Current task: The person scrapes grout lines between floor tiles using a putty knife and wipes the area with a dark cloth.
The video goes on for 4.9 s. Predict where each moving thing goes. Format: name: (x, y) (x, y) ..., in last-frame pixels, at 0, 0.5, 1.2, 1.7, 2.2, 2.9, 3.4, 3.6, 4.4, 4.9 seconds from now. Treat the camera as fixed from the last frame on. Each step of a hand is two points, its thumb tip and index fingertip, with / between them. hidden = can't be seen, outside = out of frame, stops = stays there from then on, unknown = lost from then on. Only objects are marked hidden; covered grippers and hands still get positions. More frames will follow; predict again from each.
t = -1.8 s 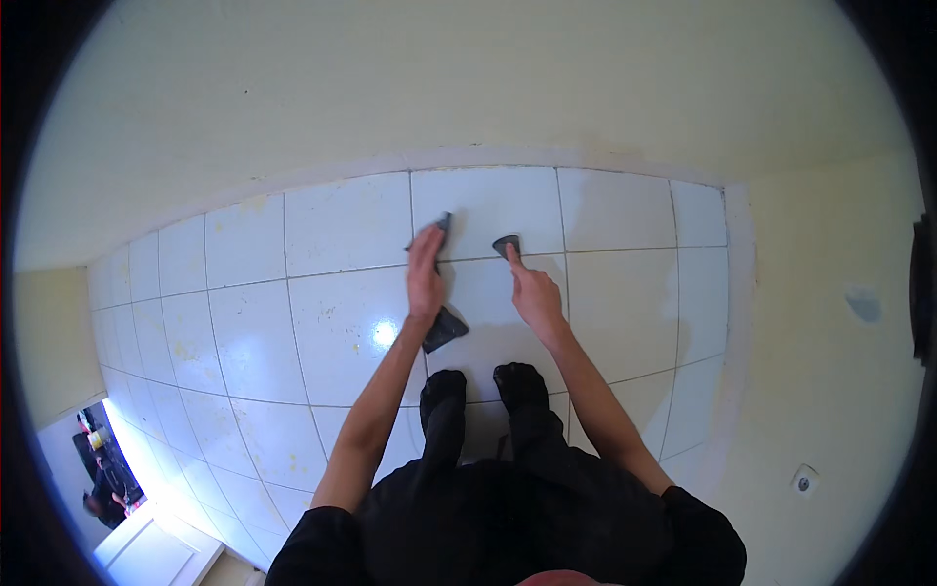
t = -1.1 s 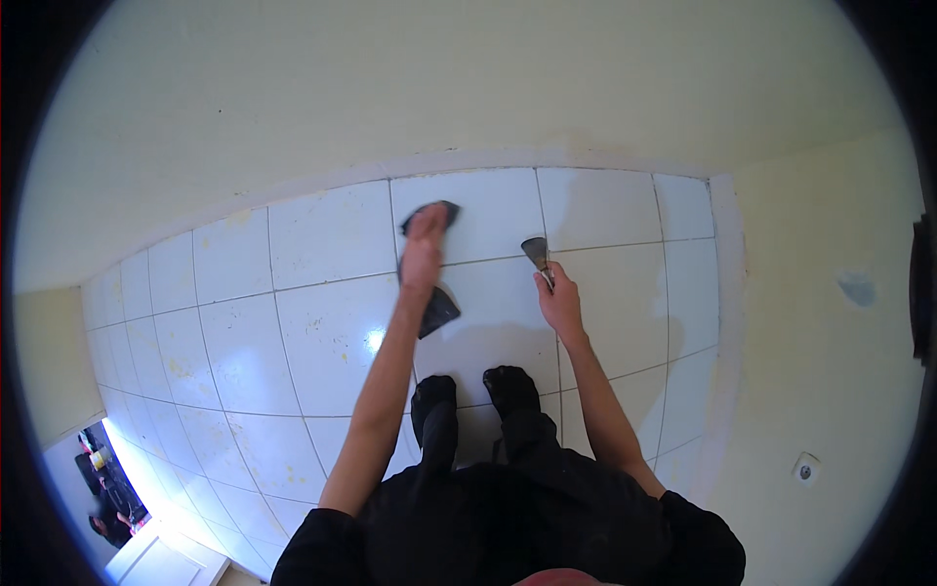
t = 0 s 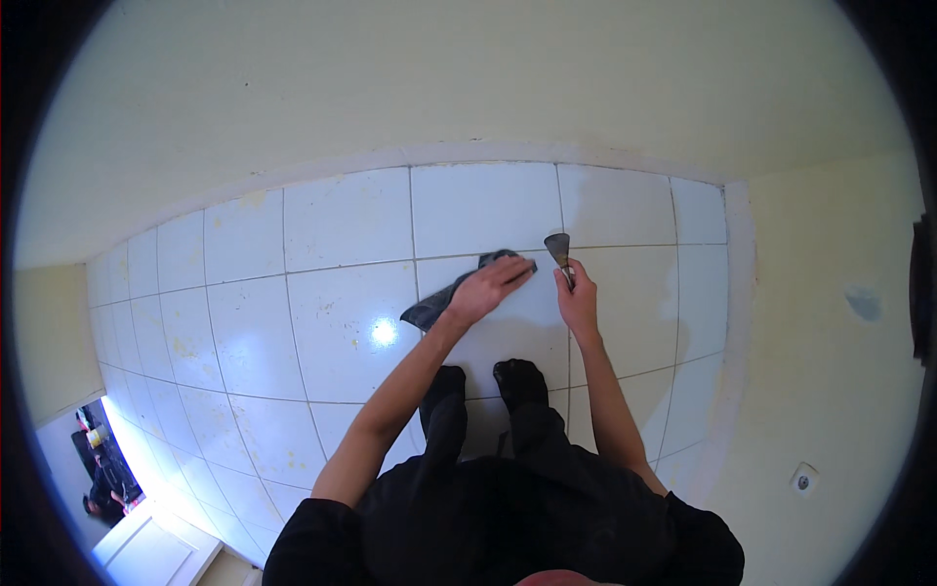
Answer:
dark gray cloth: (457, 290) (413, 242) (475, 261) (435, 220) (383, 253) (449, 259) (389, 233) stops
putty knife: (562, 256) (551, 262) (588, 259) (562, 261) (541, 259) (557, 259) (483, 261) (474, 264) (468, 264) (466, 265)
left hand: (505, 288)/(532, 270) (413, 212)/(432, 177) (532, 261)/(560, 249) (446, 191)/(458, 172) (353, 210)/(357, 194) (489, 258)/(516, 237) (407, 214)/(421, 191) stops
right hand: (555, 272)/(561, 262) (550, 277)/(554, 263) (581, 266)/(579, 251) (561, 275)/(559, 262) (545, 274)/(541, 262) (554, 278)/(556, 249) (493, 285)/(479, 256) (484, 289)/(470, 259) (476, 287)/(467, 258) (473, 287)/(466, 259)

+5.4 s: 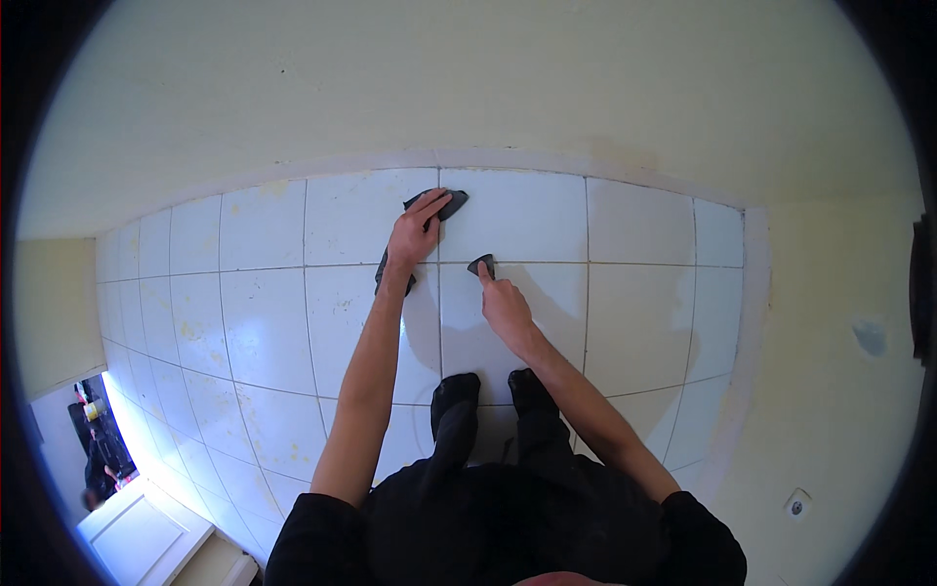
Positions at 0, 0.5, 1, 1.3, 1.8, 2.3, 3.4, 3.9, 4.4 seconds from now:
dark gray cloth: (412, 236) (412, 236) (412, 235) (412, 235) (413, 234) (413, 236) (471, 290) (499, 264) (388, 244)
putty knife: (485, 272) (483, 269) (470, 266) (471, 268) (472, 269) (458, 267) (580, 280) (610, 287) (599, 283)
right hand: (490, 293)/(486, 264) (489, 290)/(483, 263) (479, 290)/(471, 262) (480, 292)/(473, 262) (479, 290)/(472, 262) (470, 291)/(456, 262) (575, 299)/(576, 278) (602, 296)/(611, 277) (590, 296)/(602, 275)

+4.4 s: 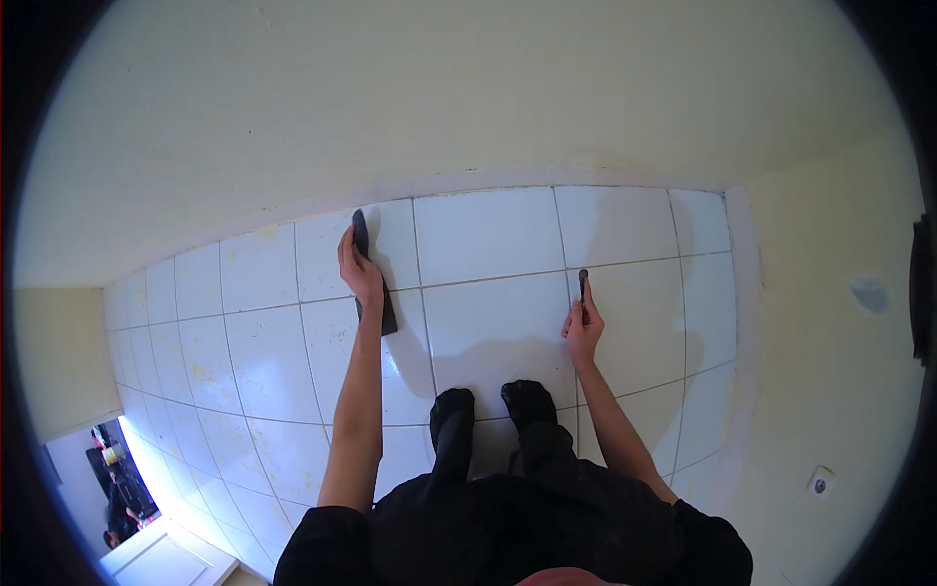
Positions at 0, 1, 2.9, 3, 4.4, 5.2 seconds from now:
dark gray cloth: (375, 275) (440, 243) (394, 278) stops
putty knife: (583, 289) (580, 289) (502, 247) (502, 245) (502, 238) (530, 248)
left hand: (360, 251)/(359, 228) (468, 216)/(477, 204) (390, 250)/(389, 237) stops
right hand: (576, 302)/(585, 280) (574, 305)/(581, 283) (511, 265)/(504, 238) (510, 266)/(503, 239) (508, 256)/(505, 232) (535, 266)/(532, 240)

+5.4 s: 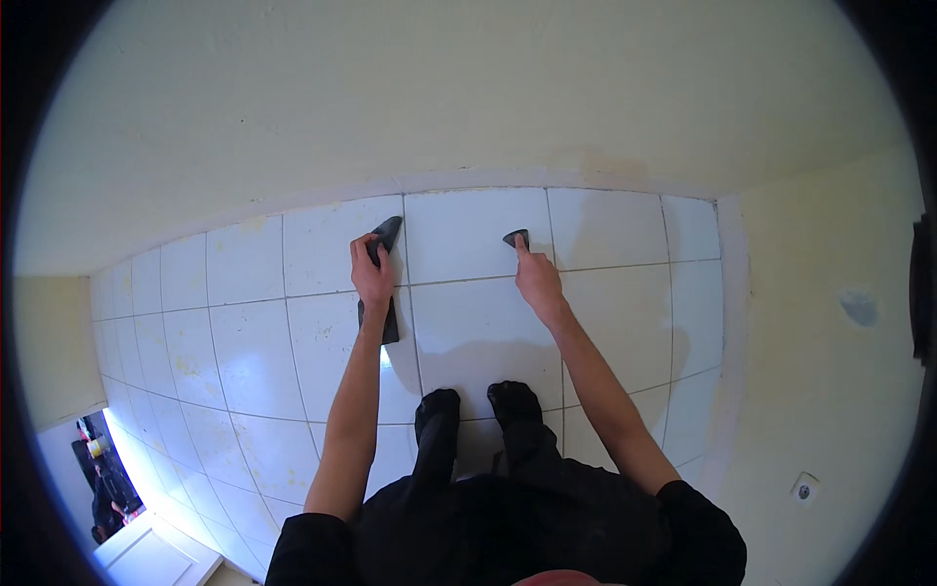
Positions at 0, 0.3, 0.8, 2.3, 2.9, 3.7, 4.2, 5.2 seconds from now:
dark gray cloth: (382, 275) (383, 277) (382, 277) hidden (381, 277) (383, 280) (384, 281) (363, 264)
putty knife: (520, 245) (489, 253) (474, 246) (473, 242) (473, 243) (475, 246) (510, 249) (559, 276)
right hand: (525, 264)/(522, 237) (499, 274)/(489, 247) (482, 264)/(477, 238) (479, 259)/(476, 238) (477, 260)/(476, 239) (481, 262)/(476, 237) (517, 267)/(514, 242) (555, 293)/(561, 270)

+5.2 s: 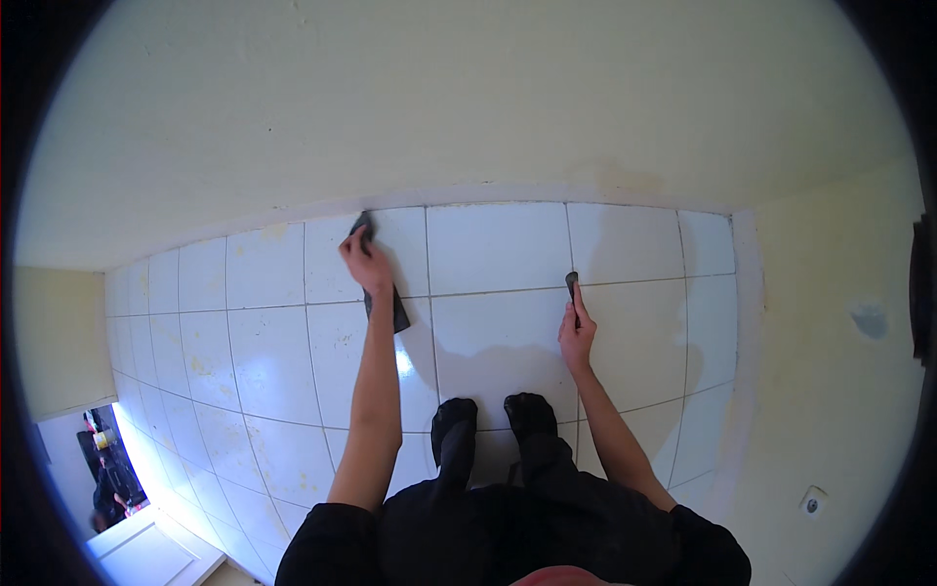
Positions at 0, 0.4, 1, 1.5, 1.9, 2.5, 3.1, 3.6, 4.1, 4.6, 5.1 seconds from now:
dark gray cloth: (381, 275) (462, 332) (480, 339) (523, 312) (524, 273) (400, 279) (492, 292) (390, 277) stops
putty knife: (574, 290) (510, 327) (521, 341) (608, 294) (573, 305) (563, 300) (618, 299) (510, 275) (479, 250) (477, 247) (473, 241)
left hand: (368, 242)/(365, 228) (469, 311)/(479, 309) (494, 324)/(509, 316) (545, 291)/(548, 266) (541, 245)/(551, 222) (373, 245)/(368, 225) (540, 275)/(558, 258) (397, 246)/(397, 227) stops
right hand: (569, 306)/(576, 284) (520, 338)/(514, 312) (526, 352)/(509, 335) (606, 312)/(607, 292) (574, 319)/(573, 298) (565, 315)/(564, 294) (610, 311)/(619, 294) (521, 294)/(510, 270) (490, 276)/(478, 247) (489, 268)/(479, 243) (482, 264)/(476, 238)

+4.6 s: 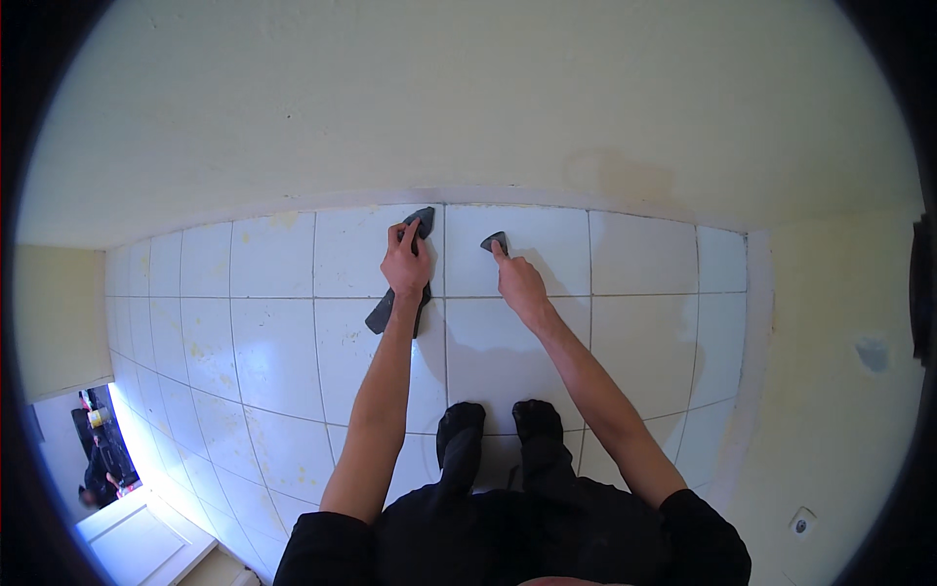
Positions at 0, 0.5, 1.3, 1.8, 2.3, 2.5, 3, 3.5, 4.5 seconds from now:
dark gray cloth: (407, 274) (406, 274) (406, 273) (405, 274) (405, 274) (410, 275) (488, 270) (408, 273) (416, 253)
putty knife: (496, 248) (493, 242) (490, 232) (510, 236) (510, 237) (514, 228) (596, 292) (592, 289) (610, 295)
left hand: (418, 240)/(417, 221) (417, 240)/(417, 221) (418, 240)/(417, 221) (417, 239)/(416, 220) (416, 238)/(415, 220) (408, 239)/(408, 223) (544, 258)/(559, 244) (391, 231)/(389, 215) (439, 230)/(446, 210)
right hand: (508, 270)/(499, 244) (501, 265)/(496, 238) (497, 250)/(493, 228) (515, 255)/(512, 231) (516, 254)/(512, 230) (521, 250)/(514, 225) (590, 308)/(600, 288) (586, 307)/(595, 284) (601, 311)/(613, 290)

